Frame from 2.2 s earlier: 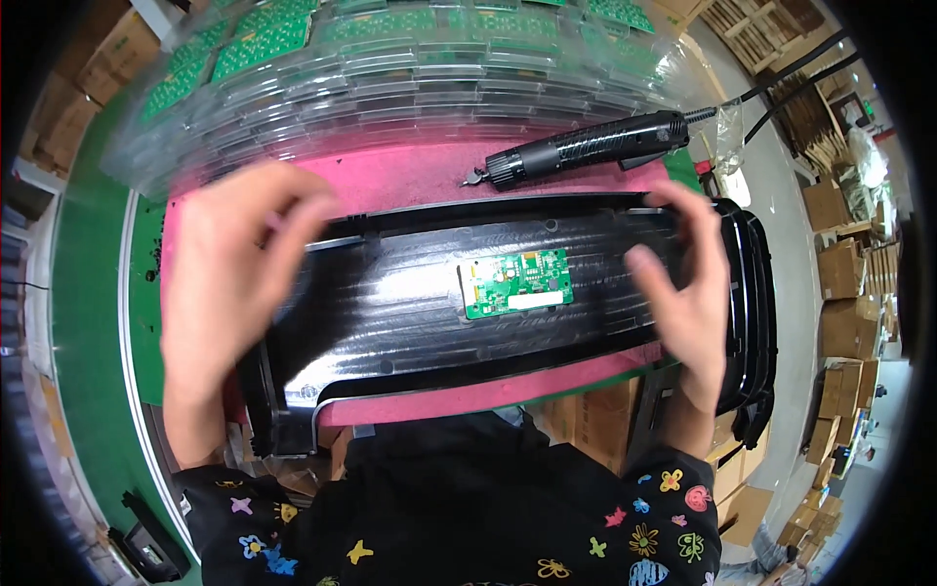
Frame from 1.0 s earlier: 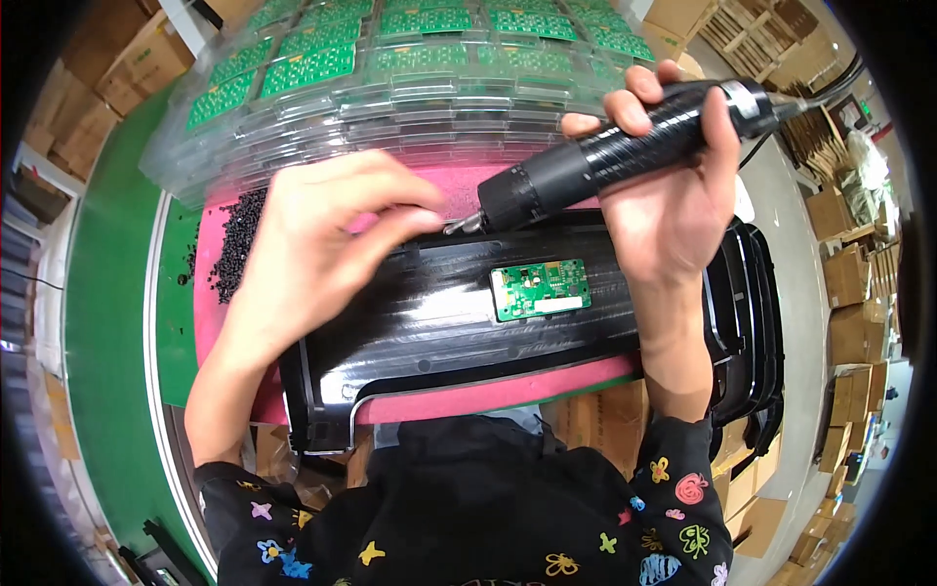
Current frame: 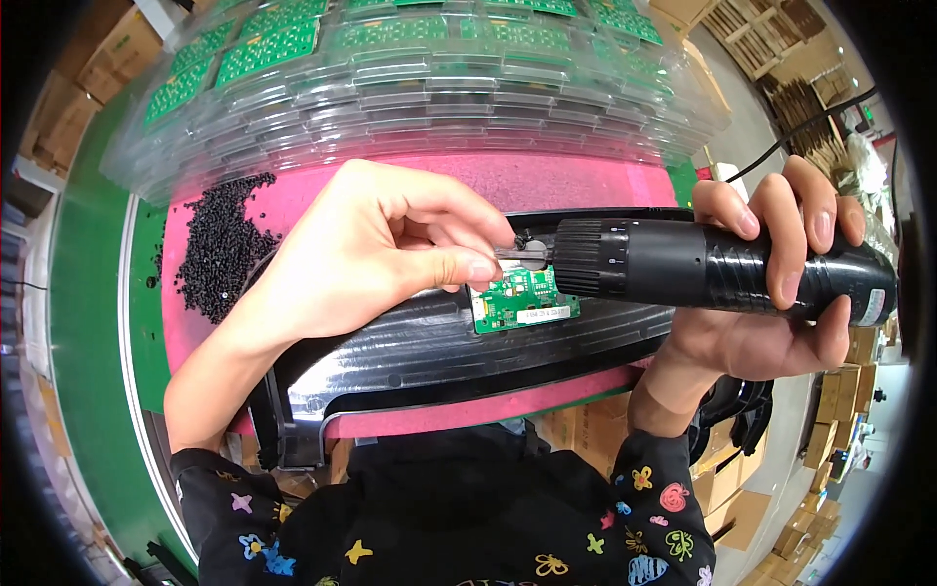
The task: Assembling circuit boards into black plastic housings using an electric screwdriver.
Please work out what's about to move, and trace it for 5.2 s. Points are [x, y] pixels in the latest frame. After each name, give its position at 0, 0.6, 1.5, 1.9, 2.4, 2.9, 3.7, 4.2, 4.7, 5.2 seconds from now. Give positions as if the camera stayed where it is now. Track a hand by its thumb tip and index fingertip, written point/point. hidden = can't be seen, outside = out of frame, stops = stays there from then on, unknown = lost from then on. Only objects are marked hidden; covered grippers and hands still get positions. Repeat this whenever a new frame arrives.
black electric screwdriver: [710, 267] [703, 271] [701, 272] [703, 284] [727, 281] [718, 231] [708, 201] [689, 283] [680, 277] [673, 275]
left hand: [482, 267]/[503, 234] [471, 259]/[488, 228] [474, 263]/[486, 225] [482, 272]/[496, 236] [490, 265]/[485, 236] [445, 310]/[479, 296] [427, 311]/[475, 297] [492, 302]/[498, 260] [494, 317]/[500, 273] [445, 288]/[458, 267]
right hand: [838, 335]/[857, 244] [819, 344]/[848, 244] [821, 347]/[847, 247] [820, 352]/[850, 252] [833, 334]/[841, 231] [768, 230]/[721, 163] [696, 199]/[655, 155] [838, 276]/[800, 224] [826, 266]/[784, 215] [817, 260]/[771, 206]

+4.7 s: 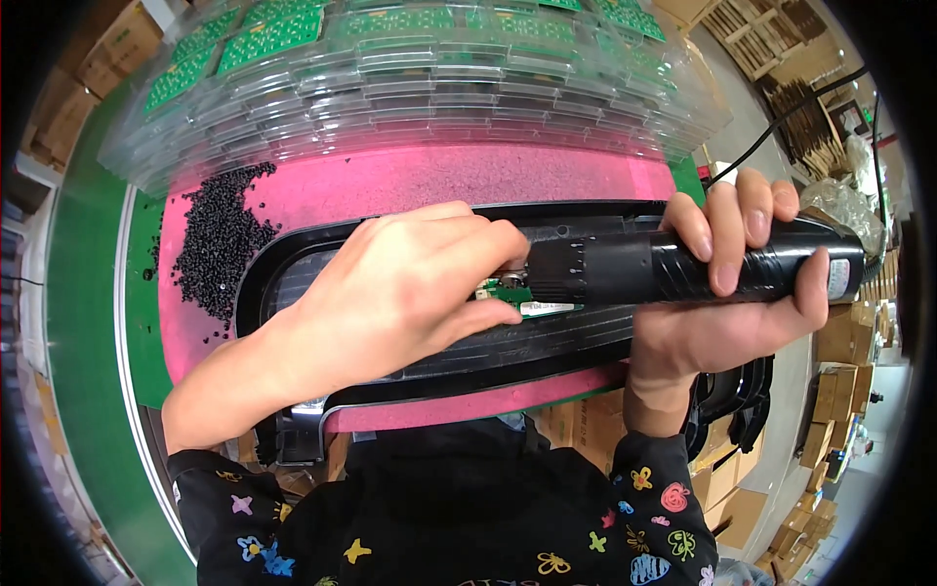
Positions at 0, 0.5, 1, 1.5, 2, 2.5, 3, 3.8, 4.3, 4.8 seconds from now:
black electric screwdriver: [688, 267] [686, 264] [670, 241] [649, 178] [650, 197] [695, 256] [689, 268] [653, 283] [685, 319] [707, 336]
left hand: [498, 308]/[506, 263] [449, 278]/[463, 256] [477, 219]/[436, 219] [447, 207]/[438, 193] [454, 254]/[438, 235] [490, 285]/[482, 256] [468, 228]/[463, 214] [464, 256]/[458, 230] [478, 306]/[472, 288] [489, 332]/[500, 306]
right hand: [830, 258]/[789, 207] [821, 252]/[776, 198] [761, 227]/[689, 165] [591, 199]/[536, 140] [723, 179]/[615, 130] [856, 264]/[804, 190] [801, 294]/[703, 202] [539, 410]/[531, 256] [829, 431]/[811, 306] [841, 425]/[837, 334]

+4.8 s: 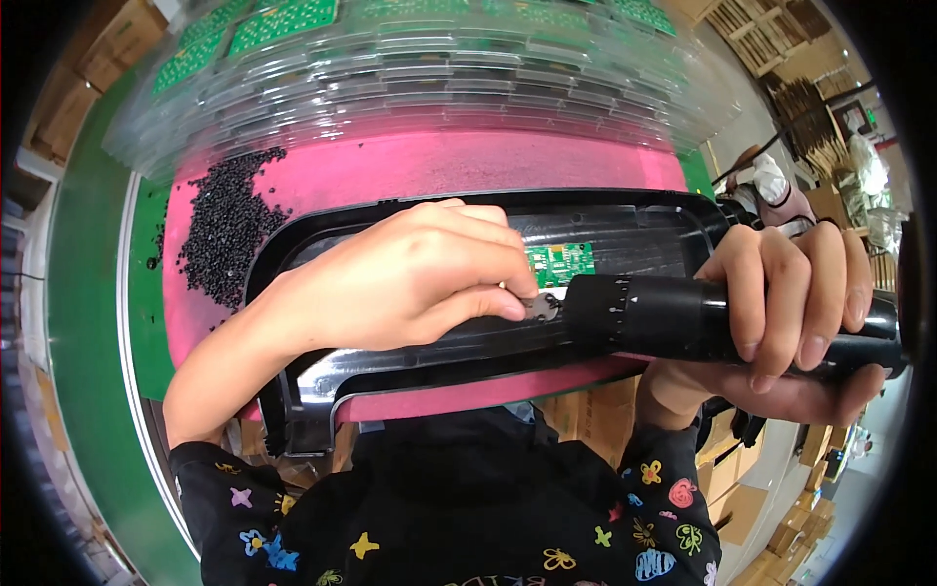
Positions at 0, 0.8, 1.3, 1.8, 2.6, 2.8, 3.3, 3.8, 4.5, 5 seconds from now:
black electric screwdriver: [725, 322] [745, 269] [742, 244] [655, 150] stops
black plastic housing with circuit board: [495, 293] [495, 293] [495, 293] [494, 281] [81, 334] [36, 329] [96, 345] [91, 444] stops
black plastic housing: hidden hidden hidden hidden [661, 407] [659, 391] [727, 350] [665, 359] [503, 287] [496, 293]
green circuit board: hidden hidden hidden hidden hidden hidden hidden hidden outside [535, 40]
left hand: [508, 316]/[520, 290] [477, 320]/[506, 257] [476, 305]/[505, 250] [346, 234]/[347, 203] [69, 440]/[71, 423] [63, 436]/[66, 425] [83, 395]/[87, 388] [479, 300]/[492, 186] [319, 228]/[350, 192] [428, 223]/[408, 95]
right hand: [854, 408]/[849, 319] [814, 291]/[755, 217] [783, 266]/[719, 200] [759, 186]/[751, 173] [715, 318]/[735, 316] [687, 324]/[699, 317] [760, 345]/[763, 345] [601, 285]/[607, 265] [580, 7]/outside [544, 101]/outside

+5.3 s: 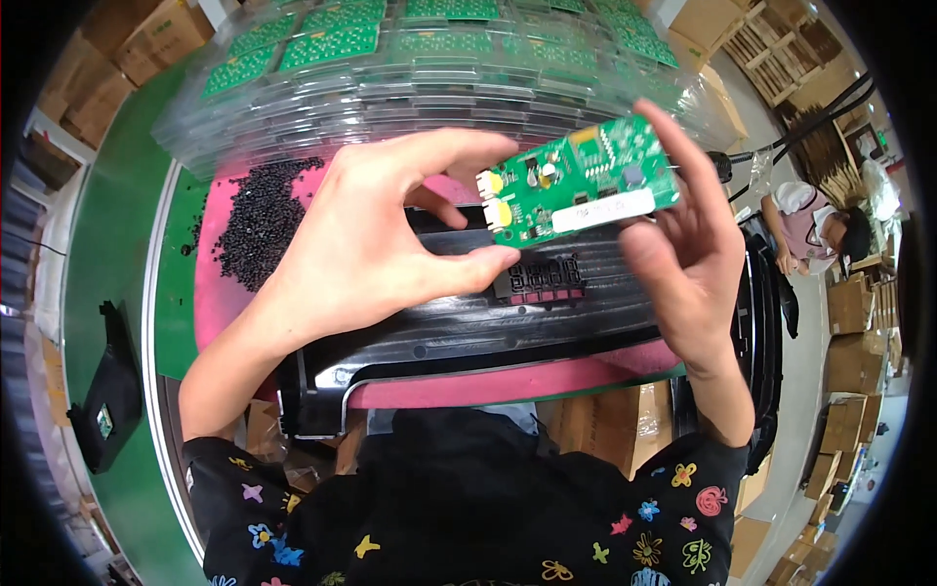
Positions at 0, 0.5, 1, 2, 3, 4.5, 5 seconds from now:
black electric screwdriver: [710, 170] [710, 170] [710, 170] [641, 164] [705, 239] [696, 289] [640, 167]
green circuit board: [578, 183] [541, 285] [537, 287] stops
left hand: [503, 255]/[509, 148] [486, 315]/[500, 258] [486, 316]/[504, 255] [316, 216]/[320, 200] [538, 267]/[546, 255] [505, 250]/[510, 243] [476, 297]/[489, 282]
right hand: [611, 234]/[644, 107] [587, 312]/[589, 254] [587, 312]/[587, 254] [708, 145]/[729, 145] [841, 274]/[802, 162] [822, 382]/[813, 220] [757, 203]/[679, 138]

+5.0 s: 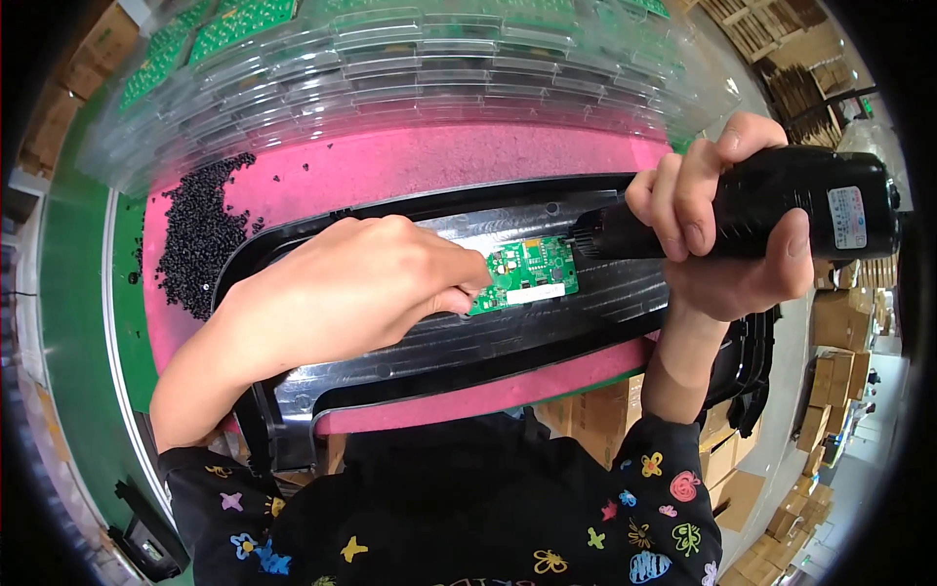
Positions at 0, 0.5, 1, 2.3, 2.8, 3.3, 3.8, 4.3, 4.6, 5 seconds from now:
black electric screwdriver: [732, 212] [690, 159] [659, 231] [538, 172] [555, 135] [685, 252] [690, 284] [677, 298] [618, 336] [566, 383]
left hand: [455, 308]/[469, 286] [436, 293]/[459, 274] [460, 260]/[460, 245] [421, 181]/[413, 169] [408, 189]/[396, 167] [465, 261]/[470, 233] [478, 282]/[475, 247] [457, 200]/[451, 202] [460, 200]/[428, 196] [466, 239]/[445, 217]
right hand: [820, 231]/[725, 122] [740, 164]/[654, 111] [885, 329]/[830, 176] [734, 177]/[566, 96] [627, 120]/[511, 79] [881, 296]/[822, 177] [875, 312]/[811, 192] [845, 303]/[700, 180] [785, 387]/[627, 211] [633, 516]/[560, 241]

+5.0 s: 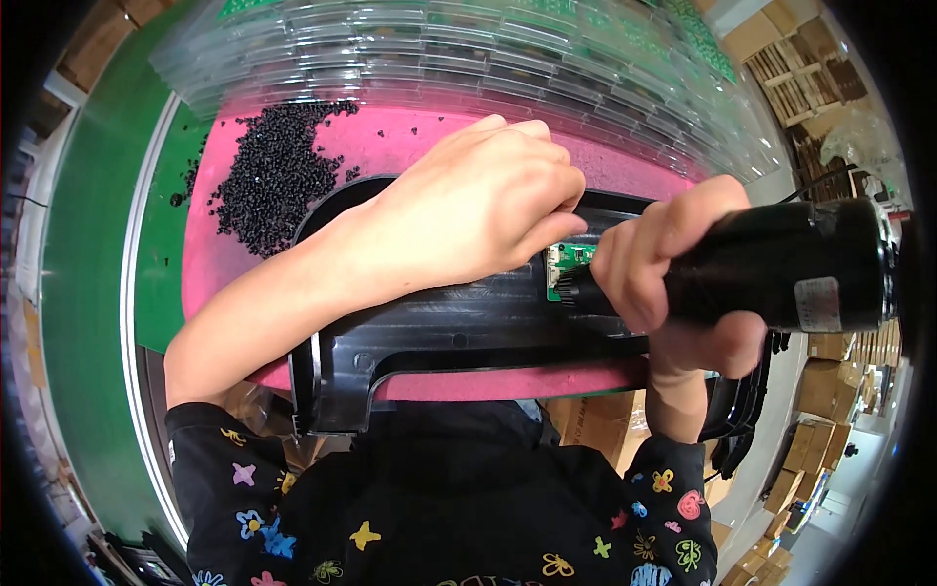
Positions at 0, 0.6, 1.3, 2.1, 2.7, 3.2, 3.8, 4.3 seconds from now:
black electric screwdriver: [732, 271] [747, 335] [770, 309] [753, 258] [665, 198] [666, 157] stops
black plastic housing: [530, 287] [530, 287] [530, 287] [530, 287] [530, 287] [530, 287] [548, 301] [385, 36]
green circuit board: [577, 270] [577, 270] [577, 270] [577, 270] [577, 270] [577, 270] [585, 286] [178, 174]
left hand: [561, 225]/[549, 202] [571, 287]/[568, 262] [581, 312]/[597, 132] unknown
right hand: [774, 349]/[679, 222] [840, 425]/[834, 327] [836, 365]/[799, 263] [817, 254]/[768, 211] [757, 269]/[774, 221] outside unknown

